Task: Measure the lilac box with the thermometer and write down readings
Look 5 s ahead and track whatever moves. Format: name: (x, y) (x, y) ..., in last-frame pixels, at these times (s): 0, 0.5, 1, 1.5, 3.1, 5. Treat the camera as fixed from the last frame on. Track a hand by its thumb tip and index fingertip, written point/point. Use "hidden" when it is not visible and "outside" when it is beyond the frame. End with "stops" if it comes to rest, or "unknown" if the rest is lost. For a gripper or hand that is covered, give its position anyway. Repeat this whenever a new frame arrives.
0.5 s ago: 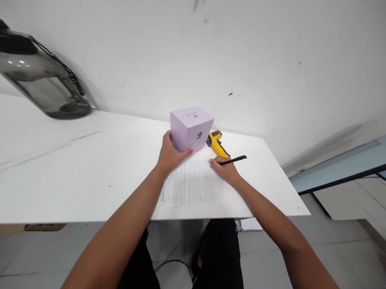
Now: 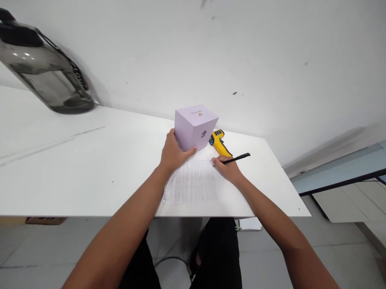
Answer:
black pen: (232, 160) (233, 159) (233, 160) (233, 159) (236, 160) (240, 227)
printed paper record sheets: (192, 183) (192, 183) (192, 183) (192, 183) (192, 183) (184, 205)
left hand: (196, 149)/(179, 130) (197, 150)/(179, 129) (196, 150)/(179, 129) (197, 150)/(179, 130) (201, 150)/(189, 128) (207, 200)/(208, 179)
right hand: (212, 159)/(215, 168) (212, 159)/(215, 167) (212, 159)/(215, 167) (213, 158)/(215, 167) (213, 157)/(217, 167) (222, 199)/(223, 188)

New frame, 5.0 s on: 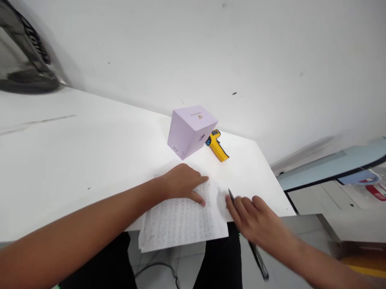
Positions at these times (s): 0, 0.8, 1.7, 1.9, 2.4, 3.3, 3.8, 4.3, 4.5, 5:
lilac box: (191, 131) (191, 131) (191, 131) (191, 131) (191, 131) (191, 131) (189, 129) (184, 125) (182, 123) (185, 127)
yellow infrared thermometer: (216, 145) (216, 145) (216, 145) (216, 145) (216, 145) (216, 145) (216, 145) (216, 145) (213, 140) (246, 131)
black pen: (249, 238) (235, 179) (233, 177) (236, 177) (234, 176) hidden outside hidden hidden hidden
printed paper record sheets: (183, 213) (186, 212) (185, 212) (184, 212) (185, 212) (194, 214) stops
left hand: (206, 205)/(205, 180) (200, 206)/(200, 185) (200, 206)/(198, 185) (200, 206)/(198, 185) (200, 206)/(198, 185) (199, 178)/(201, 169) (185, 150)/(162, 121) (185, 149)/(163, 127) (184, 147)/(161, 125) (183, 146)/(163, 126)
right hand: (229, 206)/(226, 193) (209, 174)/(214, 190) (209, 173)/(212, 190) (211, 172)/(214, 190) (210, 172)/(214, 189) (220, 157)/(214, 158) (218, 154)/(221, 143) (212, 155)/(210, 140) (207, 146)/(214, 139) (229, 139)/(226, 137)

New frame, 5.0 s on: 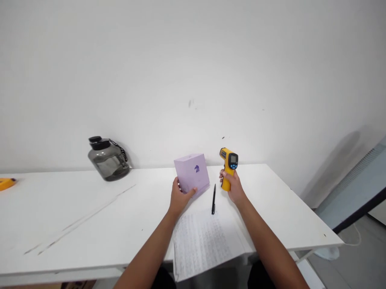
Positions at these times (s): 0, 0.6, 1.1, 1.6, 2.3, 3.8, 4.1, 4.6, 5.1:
yellow infrared thermometer: (229, 165) (208, 184) (209, 183) (209, 178) (222, 173) (224, 177) stops
black pen: (213, 199) (213, 199) (213, 199) (213, 199) (213, 199) (218, 222) (217, 215) stops
right hand: (222, 174)/(223, 171) (202, 191)/(200, 185) (203, 191)/(202, 187) (203, 187)/(208, 178) (222, 182)/(224, 175) (222, 201)/(222, 205) (222, 196)/(223, 209) (221, 202)/(225, 213) (221, 203)/(226, 214)

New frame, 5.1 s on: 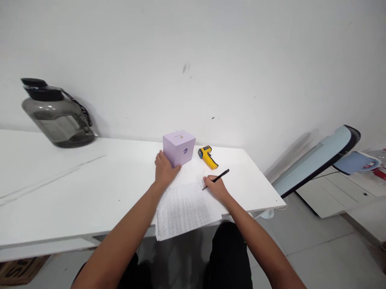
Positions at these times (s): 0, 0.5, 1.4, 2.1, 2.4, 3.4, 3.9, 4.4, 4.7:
black pen: (217, 178) (215, 178) (216, 177) (216, 177) (216, 178) (253, 237) (242, 220) (234, 205) (228, 197)
left hand: (180, 164)/(160, 150) (197, 182)/(199, 180) (195, 185)/(202, 183) (195, 185)/(202, 183) (195, 185)/(202, 183) (198, 185)/(199, 184) (201, 186)/(202, 184) (200, 185)/(201, 185) (198, 179)/(199, 176)
right hand: (204, 178)/(207, 187) (204, 177)/(205, 185) (204, 177)/(207, 186) (204, 177)/(208, 186) (205, 177)/(208, 186) (244, 207)/(242, 203) unknown

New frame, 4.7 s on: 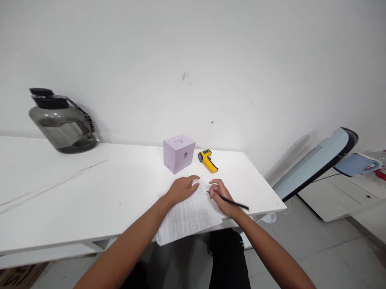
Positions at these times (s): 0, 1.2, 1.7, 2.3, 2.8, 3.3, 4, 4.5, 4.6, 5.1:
black pen: (229, 201) (222, 189) hidden hidden (244, 238) (223, 229) (242, 202) (226, 188) stops
left hand: (199, 184)/(200, 180) (195, 180)/(198, 179) (194, 182)/(199, 180) (195, 183)/(200, 181) (196, 182)/(198, 181) (196, 182)/(199, 180) (197, 184)/(199, 183) (205, 196)/(202, 190) (206, 196)/(203, 191) (202, 187)/(199, 193)
right hand: (211, 193)/(207, 187) (207, 182)/(207, 191) unknown

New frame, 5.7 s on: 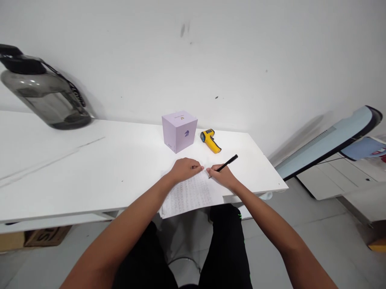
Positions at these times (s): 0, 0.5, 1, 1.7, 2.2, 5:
black pen: (224, 166) (225, 166) (225, 166) (225, 166) (225, 166) outside
left hand: (203, 167)/(195, 174) (202, 167)/(193, 173) (202, 167)/(192, 173) (201, 167)/(191, 172) (201, 167)/(191, 172) (201, 170)/(202, 160)
right hand: (206, 169)/(209, 178) (207, 168)/(209, 176) (207, 167)/(209, 176) (208, 167)/(211, 176) (207, 167)/(210, 176) (240, 255)/(236, 230)

